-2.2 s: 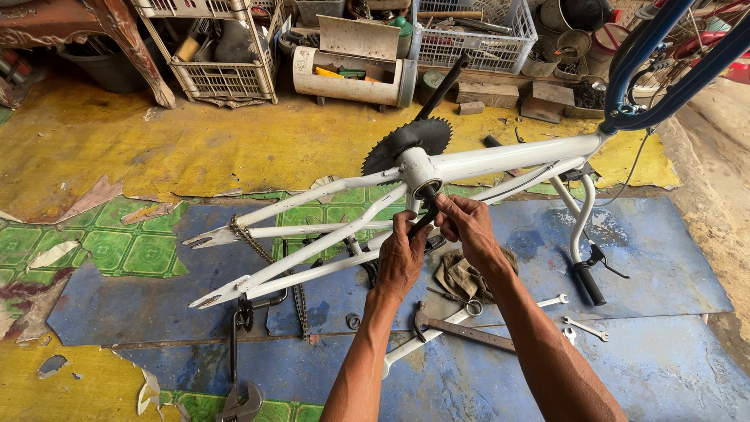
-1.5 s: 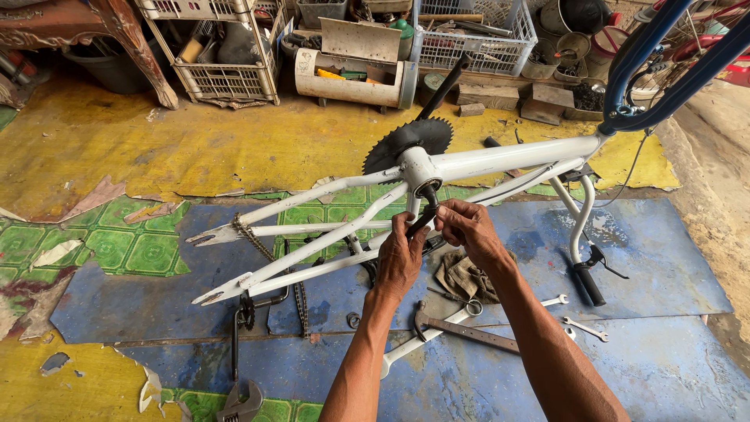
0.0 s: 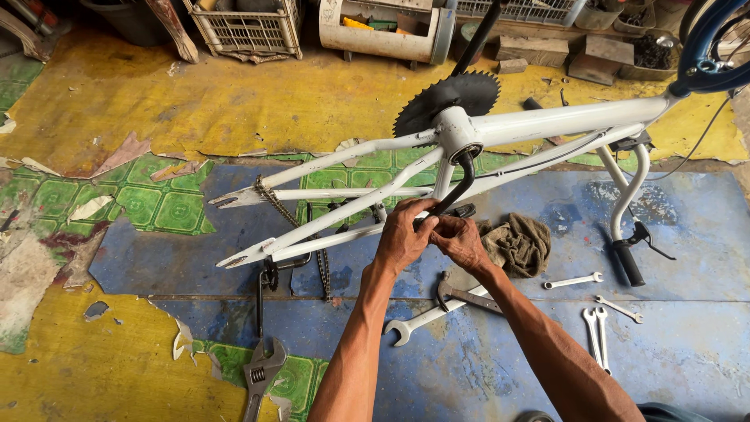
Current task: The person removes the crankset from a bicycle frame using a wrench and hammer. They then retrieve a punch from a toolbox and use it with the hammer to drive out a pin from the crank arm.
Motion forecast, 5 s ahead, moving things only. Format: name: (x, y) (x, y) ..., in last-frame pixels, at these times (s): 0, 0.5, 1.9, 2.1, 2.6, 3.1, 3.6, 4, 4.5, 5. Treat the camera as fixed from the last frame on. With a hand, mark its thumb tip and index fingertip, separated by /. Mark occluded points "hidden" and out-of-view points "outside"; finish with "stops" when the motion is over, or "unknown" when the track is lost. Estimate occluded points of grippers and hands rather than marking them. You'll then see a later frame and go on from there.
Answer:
dark threaded bearing cone nut: (429, 231) (403, 288) hidden hidden hidden (404, 281) stops
dirty brown rag: (516, 245) (516, 245) (516, 245) (516, 245) (529, 230) (525, 221) (529, 245) (533, 261) (569, 206) (552, 193)
left hand: (435, 219)/(435, 201) (437, 221)/(435, 198) (455, 217)/(436, 192) (454, 221)/(433, 193) (408, 244)/(392, 218) (488, 279)/(473, 254) (482, 246)/(472, 256) (496, 225)/(489, 243) (535, 226)/(520, 217) (454, 206)/(449, 204)
right hand: (424, 230)/(429, 233) (384, 298)/(397, 288) (482, 178)/(478, 181) (475, 207)/(478, 209) (484, 250)/(498, 226) (522, 193)/(524, 211) (499, 200)/(507, 217) (500, 248)/(495, 243) (486, 202)/(478, 201) (512, 172)/(500, 174)

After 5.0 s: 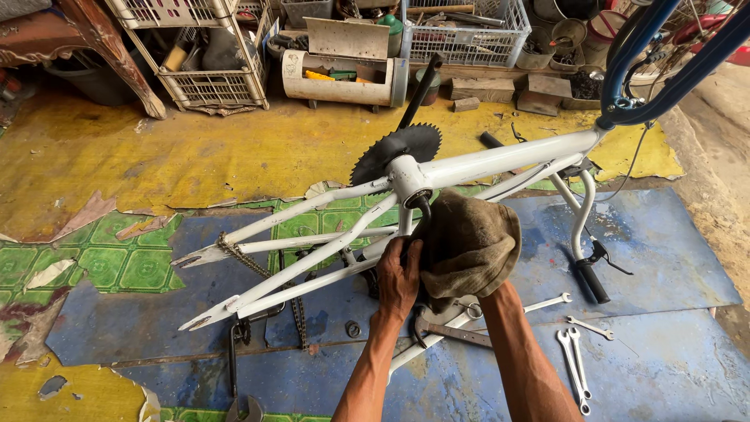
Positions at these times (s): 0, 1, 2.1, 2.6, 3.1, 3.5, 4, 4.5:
dirty brown rag: (469, 246) (459, 238) (479, 303) stops
thin dark-handled screwdriver: hidden hidden (444, 302) (461, 216) (453, 218) (439, 218) stops
right hand: (466, 207)/(457, 209) (466, 199)/(455, 211) (450, 303)/(451, 296) (466, 228)/(465, 220) (455, 227)/(462, 214) (438, 228)/(444, 215) (439, 228)/(445, 218) (438, 230)/(444, 222)

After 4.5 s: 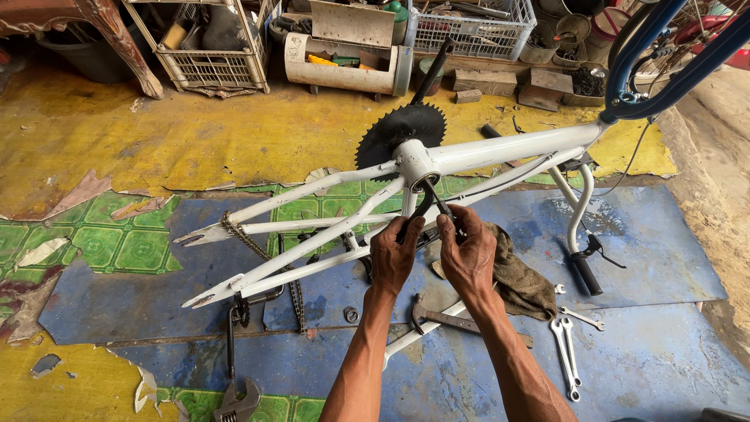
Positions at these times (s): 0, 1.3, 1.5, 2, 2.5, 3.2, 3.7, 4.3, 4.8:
thin dark-handled screwdriver: (443, 206) (437, 212) (437, 212) (430, 218) (416, 246) (390, 282) (420, 292) (381, 312) (376, 302)
ball bearing cage ring: (427, 184) (431, 187) (430, 188) (428, 206) (410, 232) (383, 272) (415, 289) (374, 307) (374, 304)
left hand: (420, 219)/(416, 231) (423, 220)/(421, 230) (422, 219)/(421, 230) (423, 225)/(419, 229) (386, 231)/(397, 228) (373, 230)/(378, 225) (373, 232)/(373, 224) (356, 236)/(354, 222) (358, 238)/(360, 230)
right hand: (441, 217)/(448, 210) (436, 223)/(440, 221) (435, 223)/(439, 221) (431, 232)/(435, 228) (415, 256)/(420, 254) (388, 286)/(392, 282) (419, 293)/(424, 289) (378, 311)/(381, 312) (380, 302)/(383, 300)

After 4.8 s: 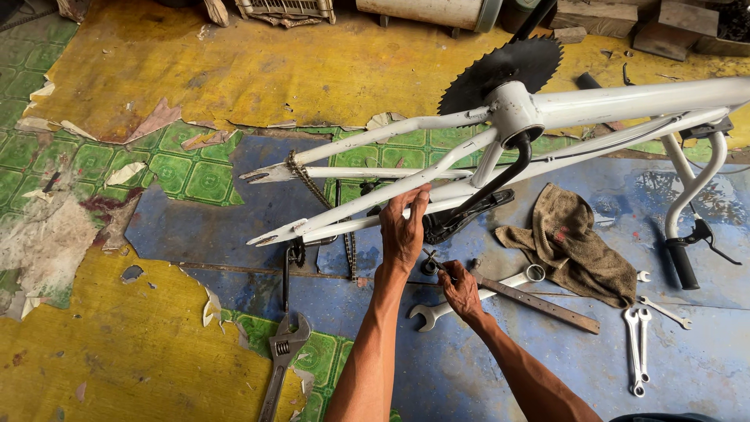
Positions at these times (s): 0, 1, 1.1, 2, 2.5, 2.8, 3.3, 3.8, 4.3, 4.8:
dirty brown rag: (572, 245) (572, 245) (572, 245) (572, 245) (572, 245) (572, 245) (572, 245) (572, 235) (565, 226) (589, 242)
thin dark-handled screwdriver: (437, 265) (445, 279) (446, 279) (451, 284) (472, 257) (480, 260) (457, 275) (464, 290) stops
left hand: (423, 194)/(425, 185) (437, 193)/(434, 186) (437, 193)/(433, 187) (443, 193)/(440, 190) (449, 195)/(445, 193) (453, 196)/(447, 194) (458, 201)/(450, 196) (462, 206)/(453, 202) (487, 217)/(473, 205) (488, 79)/(470, 34)
right hand: (436, 263)/(438, 261) (441, 275)/(443, 276) (447, 277)/(450, 273) (448, 283)/(450, 279) (470, 258)/(473, 257) (477, 257)/(477, 254) (452, 275)/(458, 277) (570, 247)/(595, 226) (574, 219)/(574, 244) (460, 214)/(453, 202)

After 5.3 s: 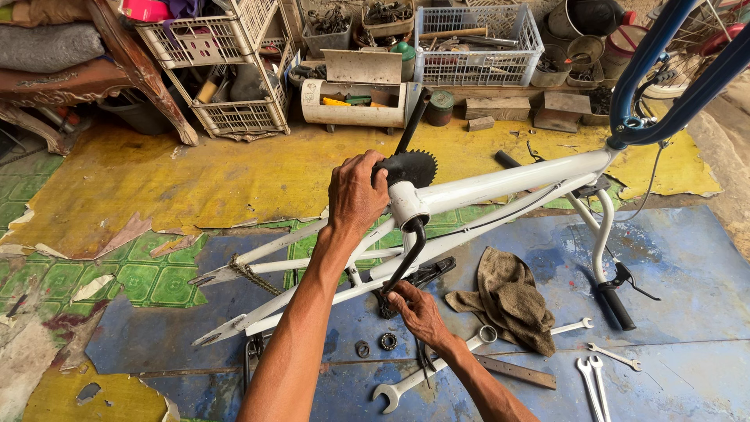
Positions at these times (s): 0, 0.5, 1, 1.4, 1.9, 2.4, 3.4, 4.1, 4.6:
black crankset with chainring: (404, 172) (398, 171) (387, 177) (373, 186) (365, 200) (350, 200) (200, 174) (19, 401) (192, 419)
dirty brown rag: (512, 299) (512, 299) (512, 299) (512, 299) (512, 299) (512, 299) (512, 299) (503, 287) (500, 289)
left hand: (385, 171)/(381, 161) (378, 162)/(376, 153) (365, 165)/(361, 156) (352, 170)/(346, 163) (346, 177)/(338, 171) (322, 182)/(317, 186) (148, 181)/(153, 194) outside outside
right hand: (385, 293)/(383, 289) (394, 288)/(384, 286) (402, 295)/(393, 289) (425, 289)/(412, 280) (434, 276)/(417, 271) (435, 259)/(438, 242) (464, 250)/(465, 242) (516, 311)/(528, 321) (500, 298)/(532, 297)

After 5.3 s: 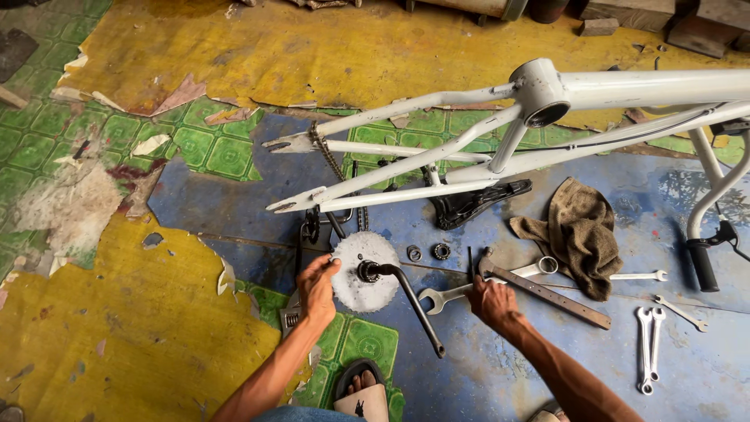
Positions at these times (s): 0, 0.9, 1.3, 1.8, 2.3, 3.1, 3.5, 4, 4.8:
black crankset with chainring: (368, 272) (384, 269) stops
thin dark-handled screwdriver: (471, 267) (433, 272) (425, 289) (417, 289) (415, 287) (423, 287) (427, 287) (428, 287) (421, 290)
left hand: (342, 250)/(336, 242) (376, 251)/(372, 246) stops
right hand: (461, 286)/(474, 281) (458, 277)/(452, 278) (443, 294)/(436, 292) (428, 292)/(423, 291) (428, 289)/(423, 289) (434, 291)/(428, 288) (436, 291)/(430, 288) (441, 294)/(436, 289) (430, 290)/(420, 285)

